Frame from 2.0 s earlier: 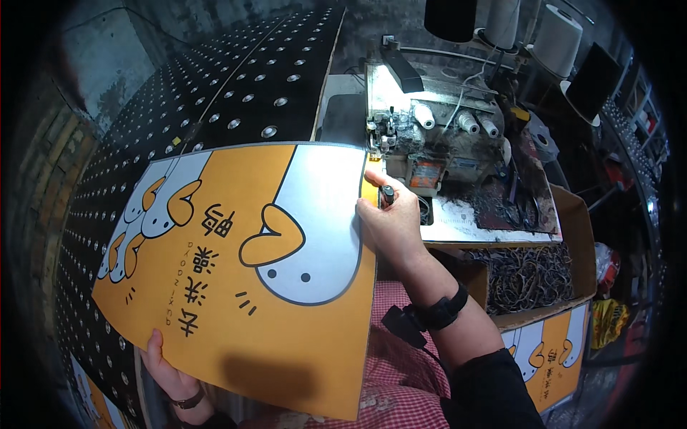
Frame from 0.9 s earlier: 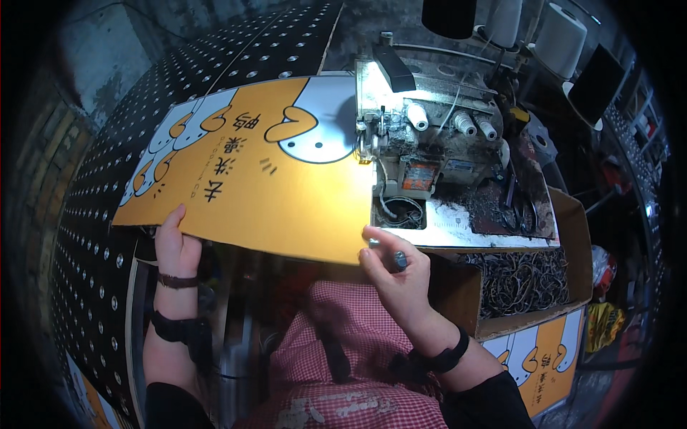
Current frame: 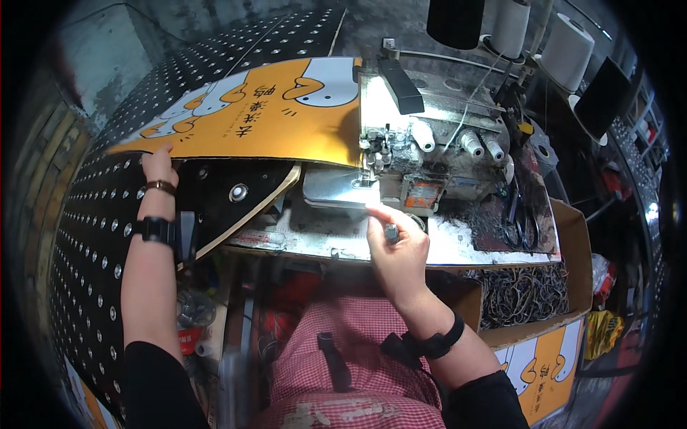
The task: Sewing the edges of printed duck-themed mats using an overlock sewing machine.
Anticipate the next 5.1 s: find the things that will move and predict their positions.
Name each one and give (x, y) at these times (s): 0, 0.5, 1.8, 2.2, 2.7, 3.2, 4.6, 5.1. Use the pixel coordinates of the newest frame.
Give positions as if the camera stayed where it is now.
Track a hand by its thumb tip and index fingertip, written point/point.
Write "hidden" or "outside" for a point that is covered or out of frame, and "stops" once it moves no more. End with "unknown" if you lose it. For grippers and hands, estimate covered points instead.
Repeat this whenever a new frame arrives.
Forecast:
orange duck-print mat: (252, 107) (194, 215) (213, 320) (230, 323) (250, 279) (257, 221) (286, 108) (290, 85)
small lighter: (391, 232) (192, 329) (376, 208) (387, 208) (390, 263) (390, 267) (406, 296) (398, 294)
left hand: (168, 143)/(160, 139) (104, 325)/(105, 301) (123, 386)/(107, 352) (120, 379)/(130, 345) (117, 358)/(129, 316) (128, 320)/(138, 296) (190, 154)/(185, 147) (202, 125)/(197, 126)
right hand: (376, 221)/(374, 207) (177, 314)/(190, 295) (354, 211)/(365, 184) (367, 209)/(373, 190) (365, 262)/(371, 236) (365, 262)/(373, 236) (378, 282)/(377, 264) (374, 286)/(370, 272)

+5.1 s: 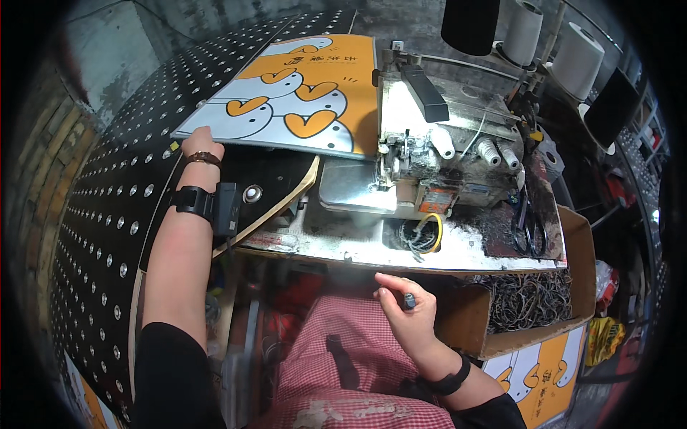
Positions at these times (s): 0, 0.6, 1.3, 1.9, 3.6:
orange duck-print mat: (295, 86) (283, 91) (284, 101) (287, 102) (588, 365)
small lighter: (408, 300) (372, 237) (343, 191) (340, 190) hidden
left hand: (204, 127)/(200, 127) (324, 159)/(351, 159) (324, 167)/(323, 160) (323, 168)/(322, 159) (275, 365)/(282, 375)
right hand: (383, 292)/(379, 278) (365, 242)/(355, 230) (351, 173)/(334, 202) (349, 174)/(332, 204) unknown

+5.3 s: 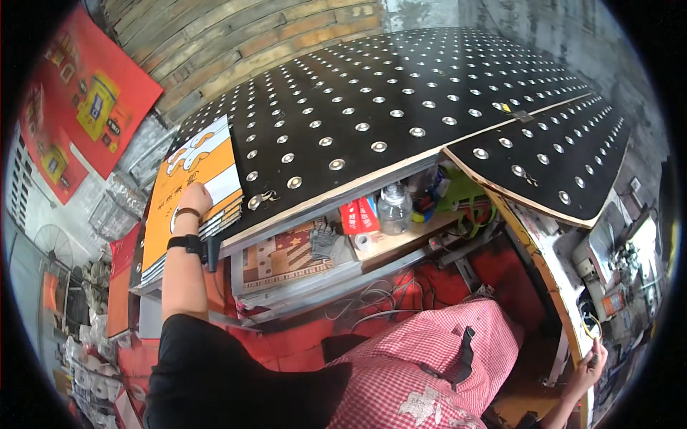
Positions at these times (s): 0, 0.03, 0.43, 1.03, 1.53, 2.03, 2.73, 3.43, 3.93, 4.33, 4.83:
orange duck-print mat: (191, 182) (191, 182) (187, 183) (448, 206) (481, 216) (515, 227) (544, 203) (578, 175) (565, 152) (599, 192) (549, 217)
small lighter: hidden hidden hidden hidden (563, 297) (578, 320) (559, 346) (583, 324) (593, 294) (548, 248) (617, 284)
left hand: (213, 194)/(209, 191) (206, 195)/(201, 194) (205, 180)/(201, 182) (481, 131)/(499, 121) (347, 188)/(358, 189) (379, 178)/(384, 172) (414, 142)/(418, 138) (472, 118)/(474, 116) (504, 108)/(501, 100) (531, 204)/(529, 162) (443, 159)/(439, 164)
right hand: (592, 356)/(597, 344) (589, 347)/(593, 334) (578, 366)/(582, 357) (539, 278)/(531, 267) (555, 279)/(549, 282) (575, 303)/(568, 303) (555, 325)/(568, 313) (578, 307)/(580, 303) (594, 286)/(600, 279) (550, 243)/(567, 221) (614, 263)/(614, 264)

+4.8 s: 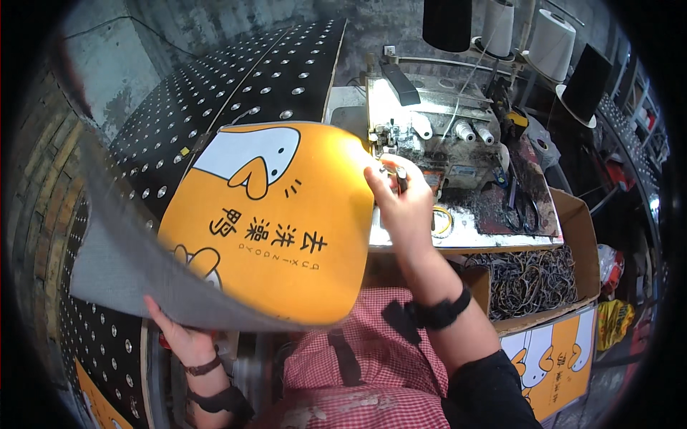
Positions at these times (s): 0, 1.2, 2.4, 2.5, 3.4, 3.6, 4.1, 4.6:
orange duck-print mat: (220, 263) (258, 257) (285, 153) (286, 142) (278, 102) (255, 138) (238, 228) (232, 260)
small lighter: (400, 178) (391, 240) (405, 276) (406, 274) (383, 215) (335, 240) (365, 218) (387, 202)
left hand: (142, 298)/(160, 281) (162, 374)/(147, 325) (172, 225)/(169, 210) (174, 214)/(172, 200) (198, 148)/(192, 141) (229, 247)/(196, 220) (166, 281)/(171, 266) (156, 324)/(162, 309)
right hand: (370, 173)/(378, 166) (372, 240)/(377, 217) (377, 270)/(380, 250) (377, 267)/(380, 250) (368, 207)/(370, 191) (320, 236)/(329, 169) (381, 179)/(375, 166) (365, 207)/(370, 185)

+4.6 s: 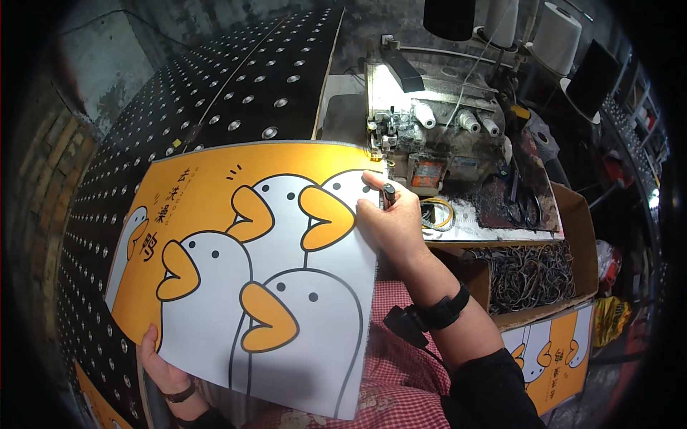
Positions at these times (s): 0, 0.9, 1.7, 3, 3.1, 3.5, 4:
orange duck-print mat: (225, 257) (248, 182) (262, 110) (213, 277) (219, 291) (235, 273) (256, 242)
small lighter: (388, 195) (408, 256) (395, 197) (377, 190) (382, 194) (391, 194) (394, 216)
left hand: (150, 325)/(155, 308) (180, 234)/(186, 224) (216, 135)/(212, 127) (117, 340)/(133, 316) (122, 350)/(135, 323) (135, 341)/(152, 306) (181, 318)/(165, 289)
right hand: (364, 200)/(369, 177) (372, 255)/(379, 226) (380, 190)/(383, 178) (351, 200)/(362, 178) (359, 201)/(370, 175) (371, 200)/(376, 176) (371, 216)/(374, 195)

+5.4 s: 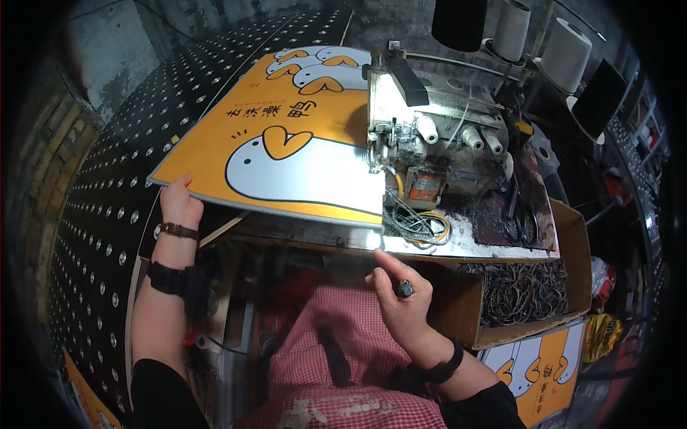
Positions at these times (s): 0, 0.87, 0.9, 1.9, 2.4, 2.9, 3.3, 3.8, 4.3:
orange duck-print mat: (284, 116) (270, 92) (271, 92) (289, 90) (289, 92) (260, 92) (203, 170) (273, 231) (546, 381)
small lighter: (404, 287) (395, 280) (393, 277) (342, 178) (339, 176) (310, 145) (322, 110) (516, 355) outside
left hand: (188, 172)/(183, 158) (183, 136)/(181, 134) (181, 138)/(178, 136) (319, 153)/(322, 148) (320, 152)/(322, 145) (297, 133)/(297, 124) (229, 340)/(224, 327) (146, 316)/(134, 290) (486, 376)/(485, 373)
right hand: (376, 273)/(377, 251) (372, 272)/(372, 257) (371, 270)/(370, 257) (351, 164)/(333, 186) (350, 159)/(332, 188) (306, 151)/(316, 143) (290, 122)/(296, 122) (449, 324)/(461, 293) (532, 428)/(533, 427)

